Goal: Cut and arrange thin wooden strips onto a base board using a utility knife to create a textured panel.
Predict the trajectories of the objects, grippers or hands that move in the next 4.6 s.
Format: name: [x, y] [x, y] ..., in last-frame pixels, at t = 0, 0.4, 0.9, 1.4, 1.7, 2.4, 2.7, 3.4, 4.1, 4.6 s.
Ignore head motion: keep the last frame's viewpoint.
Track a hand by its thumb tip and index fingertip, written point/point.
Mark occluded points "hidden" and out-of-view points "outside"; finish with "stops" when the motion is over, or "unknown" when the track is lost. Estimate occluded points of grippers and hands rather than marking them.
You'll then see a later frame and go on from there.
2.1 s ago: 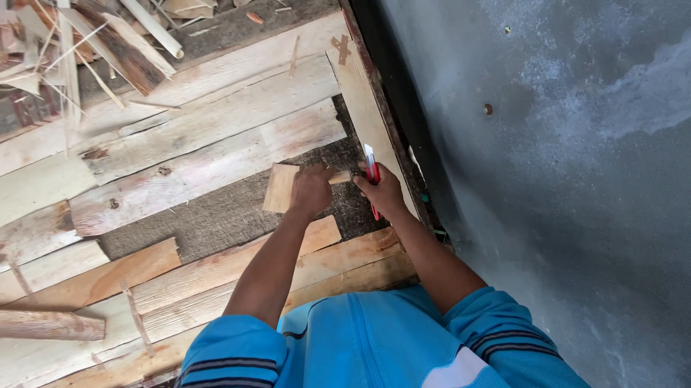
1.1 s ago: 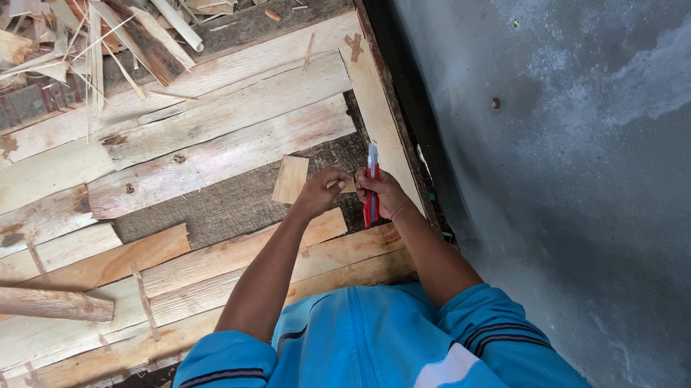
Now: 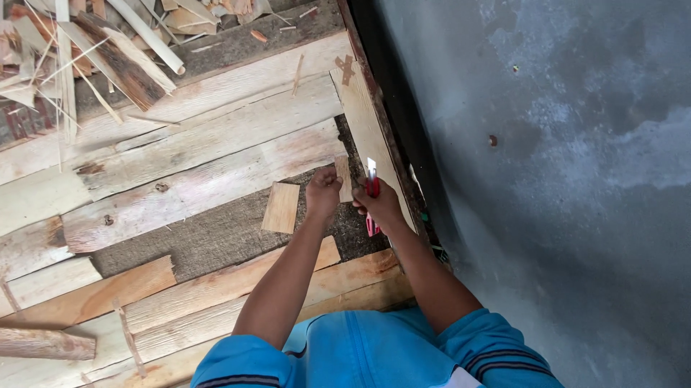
red utility knife: [373, 194] [370, 161] [363, 154] [364, 150] [361, 145] [367, 151] [367, 150] [367, 152] [364, 147] [364, 145]
small narrow wood veneer strip: [343, 179] [344, 146] [344, 138] stops
left hand: [337, 178]/[334, 170] [336, 145]/[333, 140] [339, 133]/[334, 129] [331, 139]/[332, 128] [335, 143]/[335, 130] [343, 145]/[335, 119] [343, 141]/[327, 111] [345, 143]/[332, 115] [342, 145]/[331, 115] [337, 148]/[333, 116]
right hand: [354, 190]/[359, 182] [352, 157]/[356, 152] [348, 154]/[352, 147] [352, 146]/[355, 142] [351, 141]/[353, 134] [352, 158]/[362, 147] [351, 157]/[362, 146] [351, 159]/[361, 145] [352, 149]/[361, 142] [351, 150]/[362, 142]

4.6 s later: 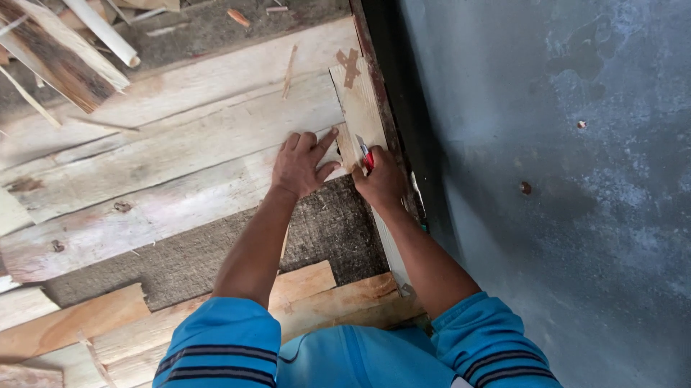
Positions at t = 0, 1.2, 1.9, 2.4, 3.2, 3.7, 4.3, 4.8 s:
red utility knife: [369, 163] [351, 179] [352, 182] hidden hidden hidden [362, 209] [362, 209]
left hand: [338, 165]/[336, 130] [329, 160]/[334, 131] [330, 167]/[333, 131] [330, 149]/[334, 133] stops
right hand: [353, 168]/[367, 159] [346, 152]/[347, 163] [347, 175]/[348, 178] [344, 190]/[353, 174] [347, 178]/[349, 178] [343, 176]/[346, 174] [348, 188]/[350, 186] [358, 202]/[362, 202]

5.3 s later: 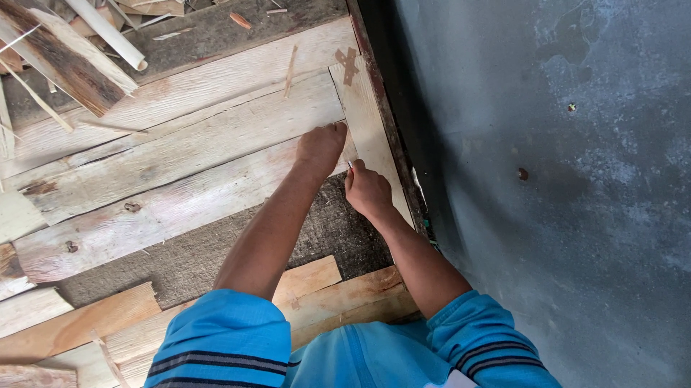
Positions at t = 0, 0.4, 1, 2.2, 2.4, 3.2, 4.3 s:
red utility knife: [356, 179] [366, 200] [368, 206] [361, 195] [360, 195] [372, 214] [365, 201]
left hand: [329, 146]/[336, 135] [330, 146]/[336, 135] [329, 148]/[335, 135] [335, 177]/[335, 127] [339, 180]/[335, 127] [343, 180]/[331, 121] [321, 156]/[316, 126]
right hand: [351, 172]/[354, 176] [347, 170]/[353, 175] [354, 181]/[359, 180] [353, 182]/[356, 184] [353, 186]/[358, 181] [363, 197]/[365, 198] [360, 180]/[359, 183]

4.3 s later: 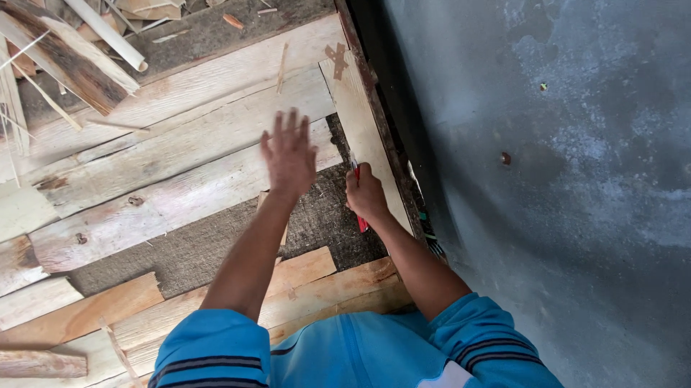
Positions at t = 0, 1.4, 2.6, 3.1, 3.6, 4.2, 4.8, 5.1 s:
red utility knife: [357, 192] hidden [354, 189] [362, 209] [364, 212] [364, 202] [359, 184] [351, 164]
left hand: [312, 147]/[306, 119] [333, 153]/[324, 125] [339, 160]/[328, 128] [340, 161]/[329, 128] [338, 162]/[328, 129] [338, 161]/[328, 128] [330, 161]/[325, 129] [324, 161]/[322, 129]
right hand: [352, 171]/[351, 175] [346, 187]/[355, 171] [347, 185]/[356, 169] [345, 191]/[355, 174] [349, 188]/[356, 177] [347, 181]/[356, 167] [355, 187]/[360, 178] [347, 171]/[335, 146]

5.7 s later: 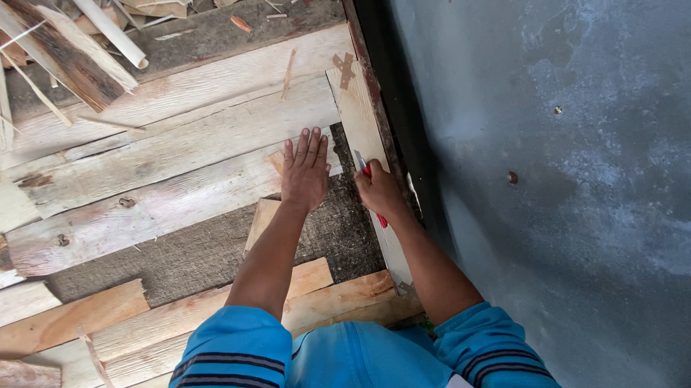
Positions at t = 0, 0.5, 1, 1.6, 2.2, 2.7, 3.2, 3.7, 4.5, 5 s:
red utility knife: [371, 185] [344, 151] [342, 150] [354, 189] [344, 154] [344, 163] [358, 187] [345, 161] [366, 202] [320, 191]
small narrow wood veneer strip: [278, 164] [278, 164] [278, 164] [278, 164] [278, 164] [278, 164] [278, 164] [278, 164] [278, 164] [290, 177]
left hand: [330, 166]/[326, 136] [326, 169]/[327, 135] [325, 170]/[326, 135] [330, 164]/[327, 135] [326, 169]/[327, 136] [327, 169]/[326, 135] [330, 165]/[327, 135] [327, 167]/[327, 135] [330, 164]/[326, 135] [272, 185]/[272, 164]
right hand: [355, 173]/[360, 176] [338, 146]/[344, 152] [337, 148]/[343, 151] [349, 179]/[353, 183] [341, 150]/[345, 152] [335, 144]/[341, 151] [347, 171]/[351, 178] [337, 145]/[342, 152] [354, 185]/[356, 196] [307, 201]/[316, 190]

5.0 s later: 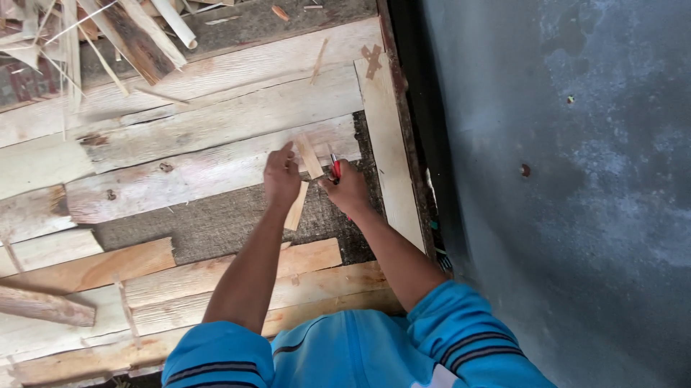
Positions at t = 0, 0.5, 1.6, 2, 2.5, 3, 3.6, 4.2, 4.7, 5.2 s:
red utility knife: [337, 172] [363, 157] [382, 155] [384, 155] [383, 152] [386, 154] [385, 153] [386, 156] [317, 211] [306, 224]
small narrow wood veneer strip: [310, 157] [351, 135] [362, 138] [361, 134] stops
wide rectangular wood veneer piece: [292, 206] [292, 206] [292, 206] [292, 206] [292, 206] [292, 206] [292, 206] [292, 206] [286, 198] [268, 213]
left hand: [293, 163]/[294, 143] [352, 148]/[348, 132] [360, 167]/[362, 114] [361, 162]/[359, 112] [359, 150]/[358, 121] [362, 157]/[358, 113] [367, 154]/[351, 103] [337, 145]/[339, 125] [295, 215]/[274, 196] [285, 229]/[255, 206]
right hand: [323, 180]/[333, 172] [351, 156]/[357, 155] [364, 162]/[373, 146] [369, 156]/[377, 145] [367, 154]/[378, 147] [372, 156]/[378, 146] [370, 151]/[379, 145] [372, 152]/[378, 146] [299, 210]/[305, 204] [288, 221]/[295, 216]

